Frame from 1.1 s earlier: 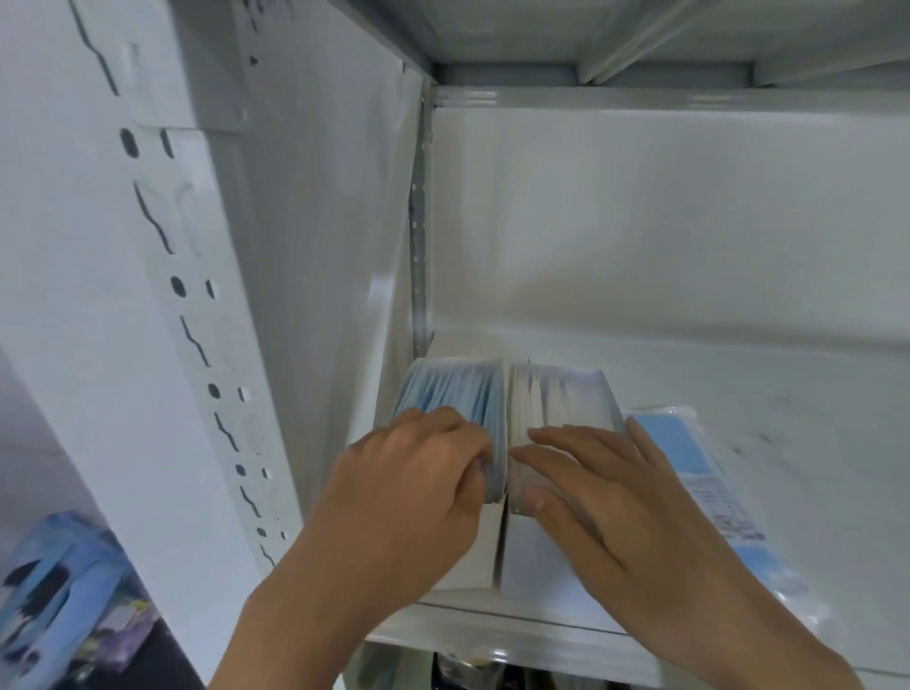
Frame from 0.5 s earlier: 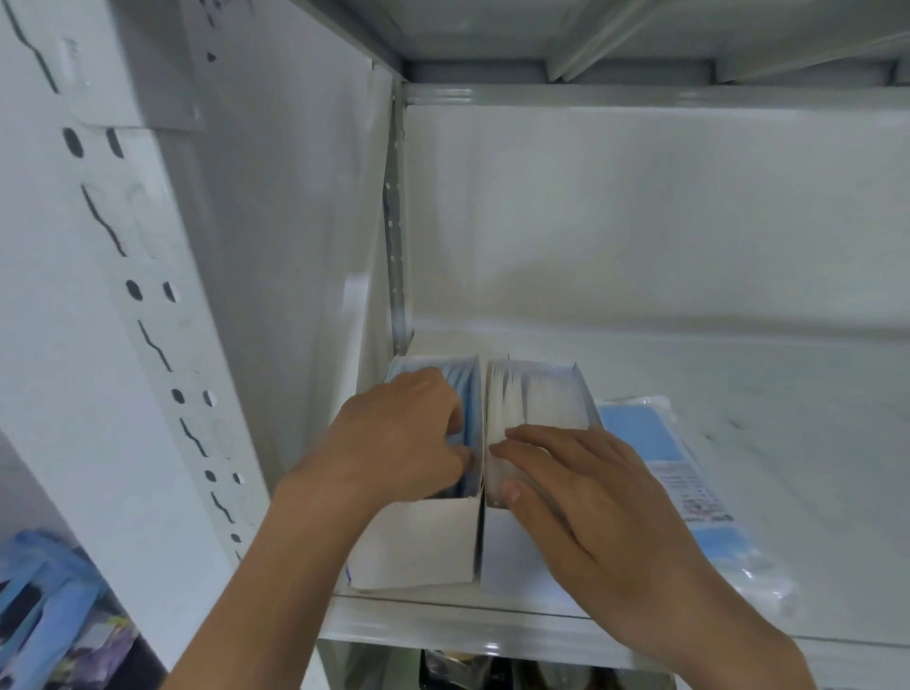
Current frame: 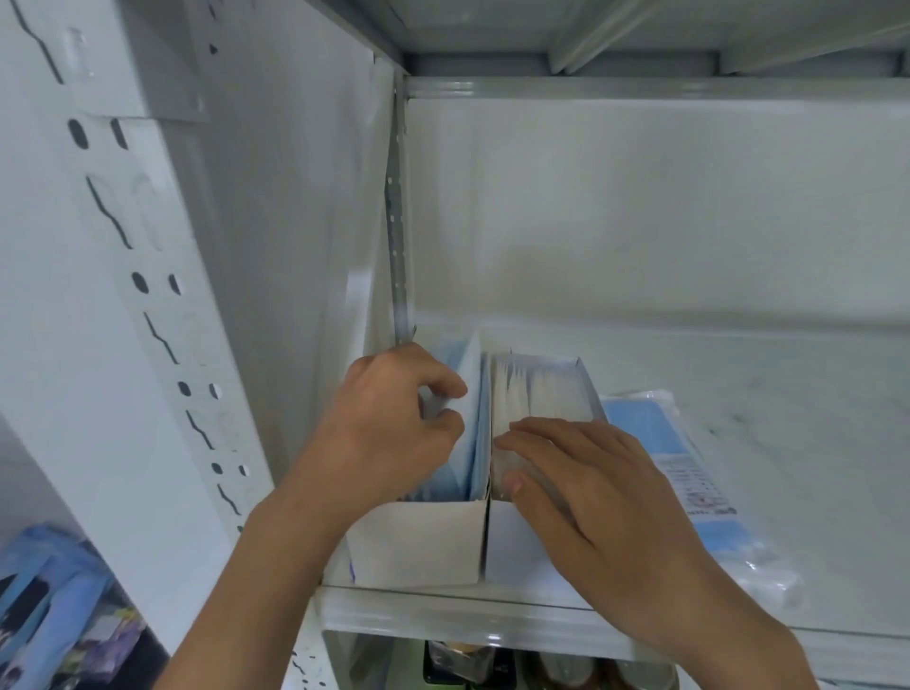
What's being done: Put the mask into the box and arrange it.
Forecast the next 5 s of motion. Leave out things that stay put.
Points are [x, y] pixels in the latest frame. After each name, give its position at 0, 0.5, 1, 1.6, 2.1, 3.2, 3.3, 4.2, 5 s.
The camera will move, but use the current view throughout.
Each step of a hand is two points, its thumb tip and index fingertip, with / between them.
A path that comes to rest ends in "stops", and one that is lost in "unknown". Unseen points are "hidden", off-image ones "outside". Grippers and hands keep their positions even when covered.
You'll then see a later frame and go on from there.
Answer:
stack of blue wrapped masks: [449, 420] [426, 403] [430, 392] stops
stack of white wrapped masks: [539, 403] [539, 403] [539, 403] [539, 403] [517, 418] [505, 404] [505, 403] [519, 419] [520, 413]
left hand: [450, 410]/[465, 391] [442, 449]/[447, 456] [459, 465]/[465, 441] [476, 473]/[482, 421] [489, 446]/[505, 420] [498, 455]/[491, 436] [504, 459]/[494, 441] [499, 455]/[497, 439] [521, 483]/[511, 448]
right hand: [521, 472]/[499, 456] [468, 490]/[445, 463] [511, 475]/[527, 441] [498, 470]/[521, 411] [521, 436]/[514, 401] [517, 439]/[522, 441] [511, 434]/[520, 434] [608, 423]/[606, 396] [533, 424]/[526, 390]

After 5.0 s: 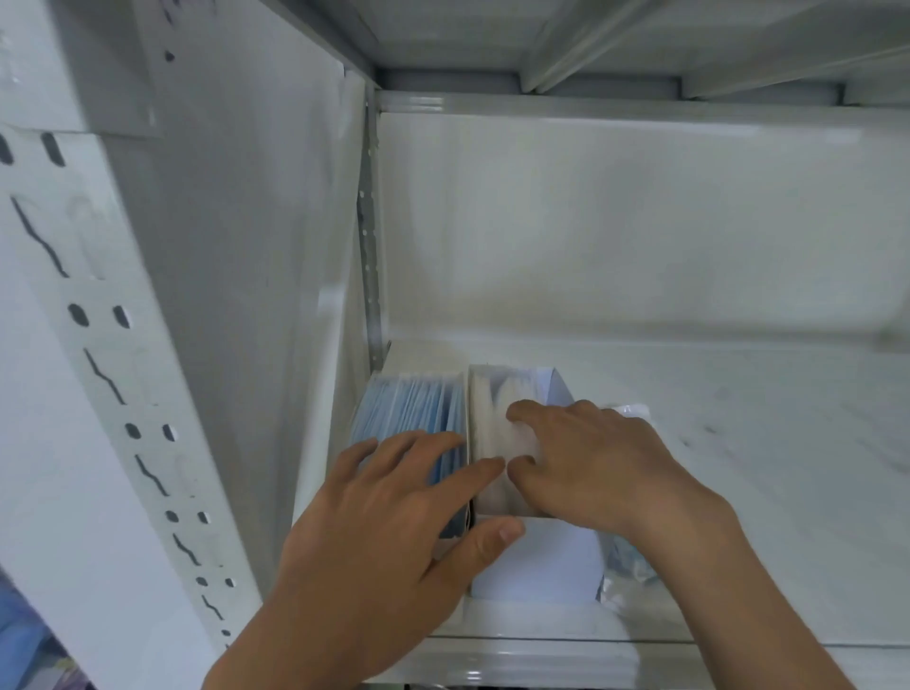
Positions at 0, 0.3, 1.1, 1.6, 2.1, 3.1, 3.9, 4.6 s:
stack of white wrapped masks: [502, 438] [505, 438] [508, 421] [523, 446] stops
left hand: [507, 515]/[493, 474] [503, 512]/[489, 474] [570, 532]/[538, 472] [491, 483]/[462, 456] [477, 472]/[443, 450] [493, 559]/[502, 515] [505, 470]/[473, 412] [507, 470]/[478, 415]
right hand: [515, 448]/[506, 411] [509, 443]/[500, 405] [561, 459]/[520, 464] [572, 460]/[553, 410] [580, 481]/[569, 414] [620, 483]/[645, 461] [524, 452]/[529, 400] [537, 456]/[527, 417]

